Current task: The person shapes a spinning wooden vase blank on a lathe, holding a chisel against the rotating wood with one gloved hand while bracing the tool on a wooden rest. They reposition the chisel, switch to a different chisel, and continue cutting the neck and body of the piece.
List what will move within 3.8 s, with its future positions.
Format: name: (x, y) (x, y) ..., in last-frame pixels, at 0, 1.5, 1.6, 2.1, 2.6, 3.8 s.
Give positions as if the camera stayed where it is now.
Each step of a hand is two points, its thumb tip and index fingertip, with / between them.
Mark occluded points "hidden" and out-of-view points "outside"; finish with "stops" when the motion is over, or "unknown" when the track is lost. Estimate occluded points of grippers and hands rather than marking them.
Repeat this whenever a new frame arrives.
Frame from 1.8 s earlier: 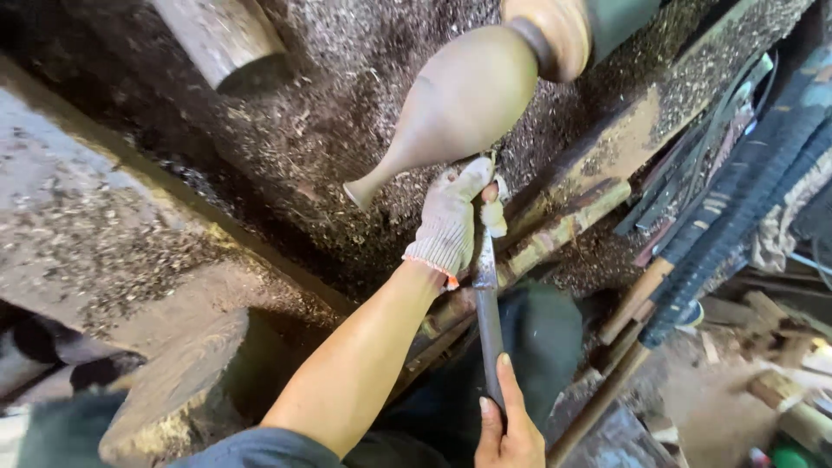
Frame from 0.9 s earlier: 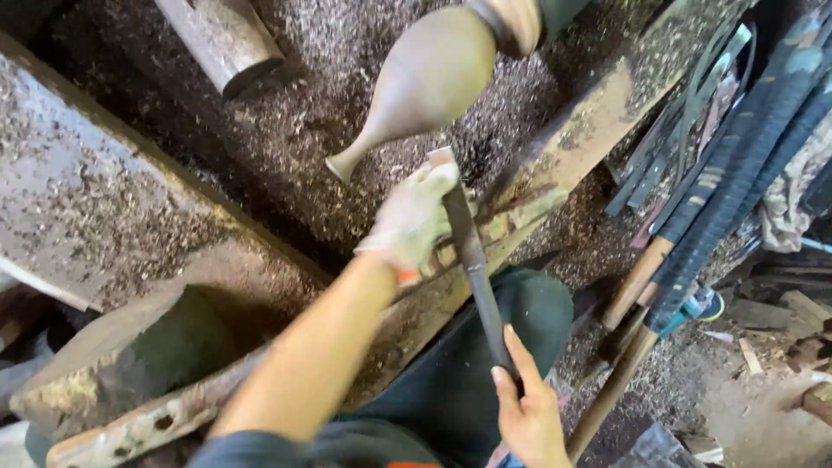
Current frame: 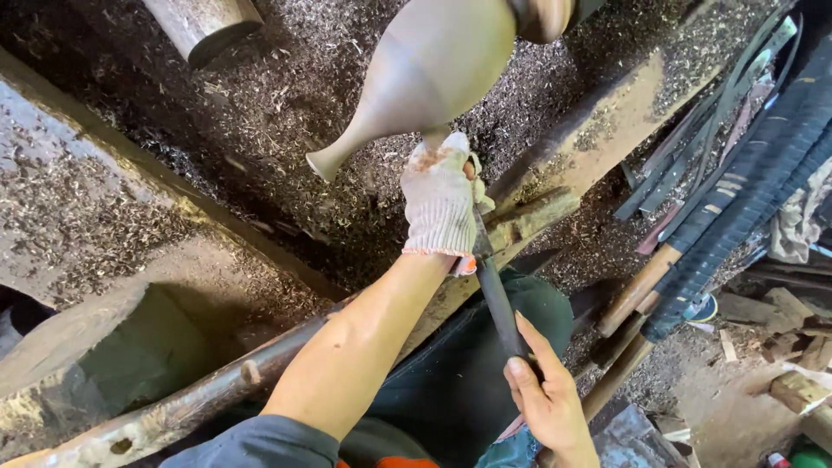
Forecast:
long chisel with grey shaft and wooden handle: (506, 325) (471, 334) stops
left hand: (463, 138)/(463, 148) (444, 161)/(445, 157) (439, 153)/(438, 151) (424, 145)/(424, 150) (426, 147)/(428, 153) (437, 141)/(440, 148)
right hand: (512, 365)/(521, 320) (473, 388)/(489, 337) (475, 387)/(489, 334) (483, 381)/(494, 330) (467, 385)/(485, 334) (471, 387)/(489, 337)

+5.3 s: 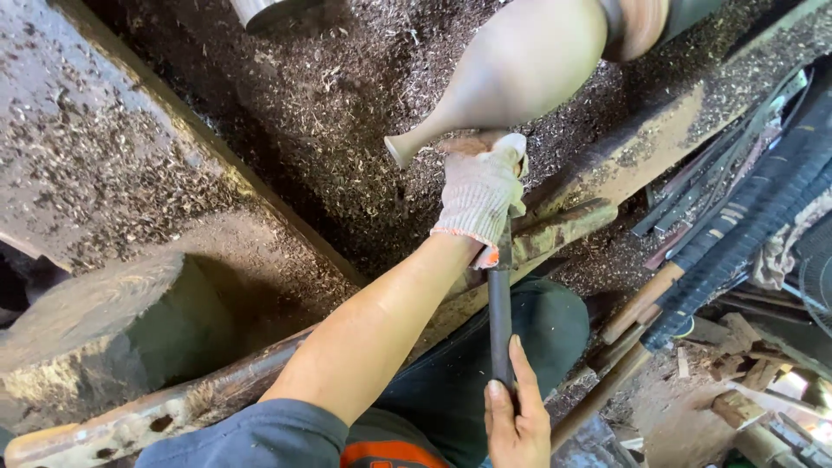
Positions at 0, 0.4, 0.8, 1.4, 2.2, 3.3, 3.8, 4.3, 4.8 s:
long chisel with grey shaft and wooden handle: (501, 333) (510, 331) (697, 239) (725, 197) stops
flat square-tipped steel chisel: hidden hidden hidden (767, 162) (521, 280) (485, 243) (483, 243) (486, 242) (478, 238)
long wooden tool rest pole with holes: (335, 335) (335, 335) (335, 335) (335, 335) (331, 311) (338, 305) stops
left hand: (518, 147)/(510, 163) (572, 159)/(557, 155) (510, 140)/(478, 33) (437, 167)/(417, 108) (470, 298)/(426, 222) (496, 139)/(497, 143) (486, 141)/(488, 141) (488, 138)/(492, 151) (478, 132)/(486, 145)
right hand: (491, 389)/(513, 344) (522, 400)/(551, 360) (705, 285)/(733, 272) (712, 194)/(740, 187) (525, 359)/(529, 318) (482, 303)/(494, 254) (484, 302)/(493, 253) (483, 304)/(494, 259) (482, 297)/(489, 254)

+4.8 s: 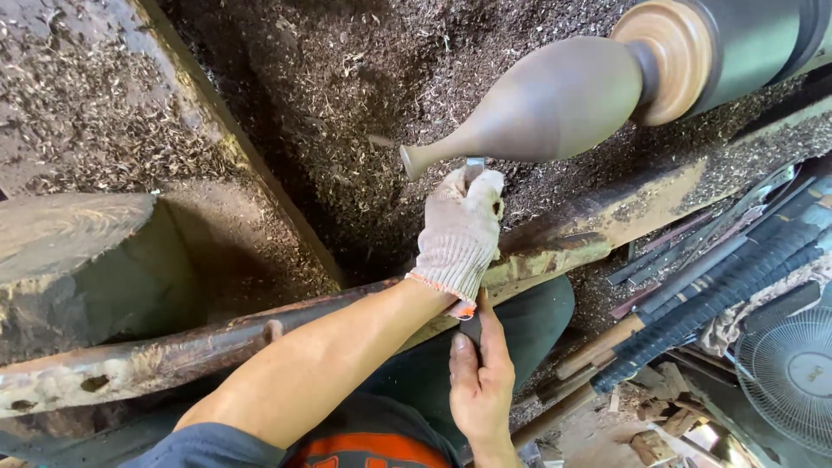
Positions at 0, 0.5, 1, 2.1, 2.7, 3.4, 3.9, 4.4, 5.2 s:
flat square-tipped steel chisel: (471, 279) (469, 277) (470, 274) (475, 274) (471, 272) (473, 271) (471, 272) (431, 293) (374, 296)
left hand: (495, 174)/(500, 188) (484, 174)/(488, 187) (473, 171)/(479, 185) (497, 175)/(500, 192) (485, 170)/(490, 185) (468, 168)/(475, 189) (458, 170)/(460, 190) (430, 212)/(438, 215) (408, 193)/(402, 179)
right hand: (460, 339)/(477, 295) (468, 335)/(481, 292) (473, 330)/(483, 289) (463, 335)/(480, 293) (470, 331)/(481, 290) (479, 326)/(488, 285) (483, 328)/(490, 288) (433, 385)/(449, 330) (342, 377)/(386, 314)

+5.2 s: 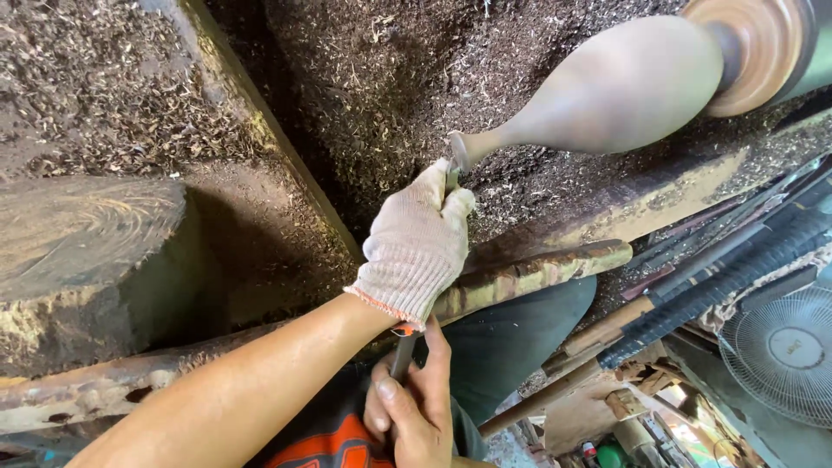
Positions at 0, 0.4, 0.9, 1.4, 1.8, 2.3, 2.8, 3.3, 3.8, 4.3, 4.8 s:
flat square-tipped steel chisel: (419, 296) (417, 293) (462, 303) (652, 278) (754, 199) stops
flat round-nosed steel chisel: hidden hidden hidden hidden hidden (680, 285) (521, 303) (515, 264) (517, 257) stops
long wooden tool rest pole with holes: (335, 335) (335, 335) (335, 335) (335, 335) (335, 335) (318, 317) (300, 303) (324, 289) stops
left hand: (469, 191)/(458, 173) (472, 194)/(452, 178) (494, 192)/(489, 178) (488, 143)/(472, 116) (489, 167)/(480, 129) (426, 353)/(444, 293) (407, 319)/(433, 273) (502, 257)/(505, 213) (514, 267)/(506, 220) (509, 263)/(507, 211) (509, 261)/(511, 213)
right hand: (386, 381)/(427, 313) (399, 382)/(426, 312) (440, 402)/(474, 343) (624, 324)/(618, 323) (697, 274)/(733, 274) (628, 320)/(638, 309) (543, 363)/(562, 327) (531, 310)/(542, 273) (531, 301)/(540, 265) (529, 302)/(539, 265) (523, 301)/(537, 265)

